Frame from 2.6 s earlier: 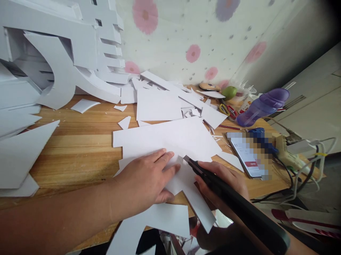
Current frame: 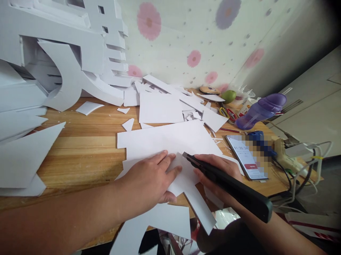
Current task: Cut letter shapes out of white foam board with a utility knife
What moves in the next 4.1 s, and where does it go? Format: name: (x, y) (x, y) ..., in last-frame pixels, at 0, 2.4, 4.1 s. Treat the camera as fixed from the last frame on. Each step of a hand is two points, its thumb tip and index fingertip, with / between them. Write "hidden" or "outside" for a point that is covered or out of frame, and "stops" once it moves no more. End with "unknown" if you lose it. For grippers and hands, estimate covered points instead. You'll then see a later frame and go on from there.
black utility knife: (226, 183) (315, 186) (327, 183)
large white foam board cutout: (169, 156) (172, 164) (172, 164)
right hand: (198, 170)/(194, 161) (256, 158)/(261, 144) (265, 160)/(264, 144)

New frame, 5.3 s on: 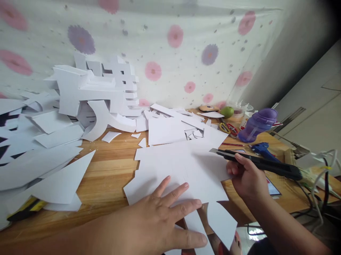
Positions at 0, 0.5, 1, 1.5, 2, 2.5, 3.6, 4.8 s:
black utility knife: (257, 162) (258, 169) (268, 171) (220, 167) (218, 167) (223, 173) (228, 175) (226, 169)
large white foam board cutout: (176, 176) (175, 162) (170, 162) stops
left hand: (172, 246)/(203, 242) (154, 215)/(183, 211) (181, 228)/(186, 200) (188, 245)/(185, 199) (185, 243)/(186, 200) (184, 244)/(188, 201) (184, 243)/(187, 201) (184, 246)/(188, 204)
right hand: (234, 155)/(238, 160) (237, 160)/(244, 173) (238, 168)/(237, 167) (198, 176)/(193, 166) (197, 175)/(192, 166) (198, 179)/(191, 171) (206, 183)/(196, 172) (204, 179)/(196, 168)

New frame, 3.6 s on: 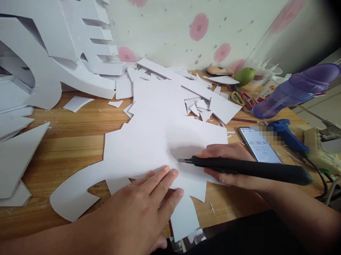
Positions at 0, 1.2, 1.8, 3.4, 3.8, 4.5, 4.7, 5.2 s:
black utility knife: (245, 168) (244, 159) (240, 160) (289, 149) (324, 194) (269, 138) (282, 149) (265, 188)
large white foam board cutout: (159, 142) (159, 141) (158, 142) (161, 142) (166, 149) (158, 168) (153, 180) (161, 170)
left hand: (172, 236)/(179, 190) (171, 241)/(180, 194) (172, 240)/(181, 193) (174, 235)/(181, 195) (132, 134)/(132, 120) (90, 201)/(97, 171) (96, 200)/(108, 174) (182, 212)/(181, 177)
right hand: (208, 172)/(195, 158) (206, 167)/(196, 154) (204, 168)/(193, 156) (237, 155)/(234, 143) (273, 182)/(258, 171) (248, 126)/(237, 127) (248, 137)/(244, 133) (219, 172)/(220, 156)

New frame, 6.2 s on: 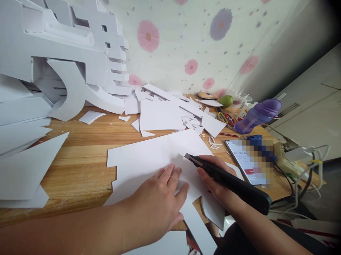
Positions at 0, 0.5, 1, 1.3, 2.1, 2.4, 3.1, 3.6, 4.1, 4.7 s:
black utility knife: (228, 180) (228, 180) (227, 181) (226, 181) (226, 182) (226, 184) (234, 198) (239, 209) (242, 214) (275, 177)
large white foam board cutout: (161, 167) (161, 167) (161, 167) (161, 167) (161, 167) (162, 168) (162, 170) (163, 170) (164, 168) (168, 175)
left hand: (184, 216)/(186, 185) (185, 216)/(187, 185) (184, 216)/(186, 185) (184, 215)/(186, 184) (184, 216)/(186, 185) (183, 214)/(186, 184) (183, 213)/(187, 184) (183, 212)/(187, 185) (182, 214)/(186, 185) (173, 235)/(183, 195)
right hand: (199, 169)/(199, 159) (198, 169)/(198, 159) (198, 169)/(197, 160) (198, 169)/(198, 159) (198, 172)/(197, 162) (200, 175)/(198, 164) (204, 182)/(202, 171) (208, 189)/(206, 178) (210, 192)/(207, 182) (242, 165)/(236, 157)

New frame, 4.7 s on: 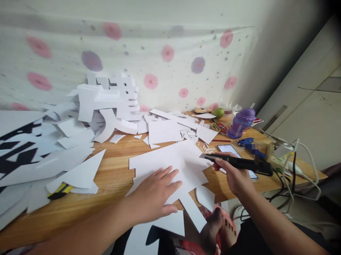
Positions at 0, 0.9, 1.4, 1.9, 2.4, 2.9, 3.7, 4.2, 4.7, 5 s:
black utility knife: (239, 163) (228, 161) (248, 205) (235, 185) (225, 170) (209, 168) (209, 170) (210, 173) (210, 174) (210, 178)
large white foam board cutout: (168, 170) (163, 188) (166, 166) (175, 155) (173, 152) stops
left hand: (173, 208)/(180, 183) outside/(127, 231) (102, 167)/(114, 155) (154, 143)/(155, 139) (173, 180)/(177, 172) (173, 187)/(179, 177) (167, 187)/(178, 181) (170, 188)/(180, 182) stops
right hand: (216, 158)/(216, 154) (213, 158)/(214, 158) (224, 196)/(218, 193) unknown

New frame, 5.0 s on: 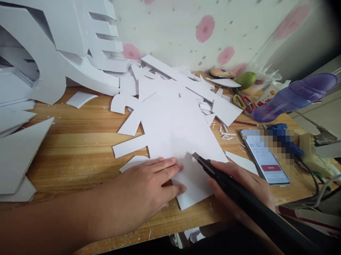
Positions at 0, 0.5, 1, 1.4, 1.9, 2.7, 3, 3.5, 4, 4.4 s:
black utility knife: (248, 203) (247, 215) (248, 237) outside outside (251, 182) (244, 178) (250, 190) (259, 215) (261, 238)
left hand: (169, 199)/(185, 188) (171, 198)/(184, 188) (169, 199)/(183, 188) (168, 198)/(183, 187) (167, 204)/(182, 189) (169, 207)/(182, 188) (174, 203)/(183, 186) (173, 200)/(183, 187) (171, 201)/(182, 189) (169, 202)/(182, 189)
right hand: (211, 179)/(209, 164) (212, 189)/(213, 174) (209, 198)/(212, 184) (214, 228)/(215, 214) (260, 232)/(260, 209) (210, 168)/(205, 151) (210, 166)/(203, 150) (209, 172)/(204, 155) (211, 185)/(209, 168) (215, 205)/(213, 187)

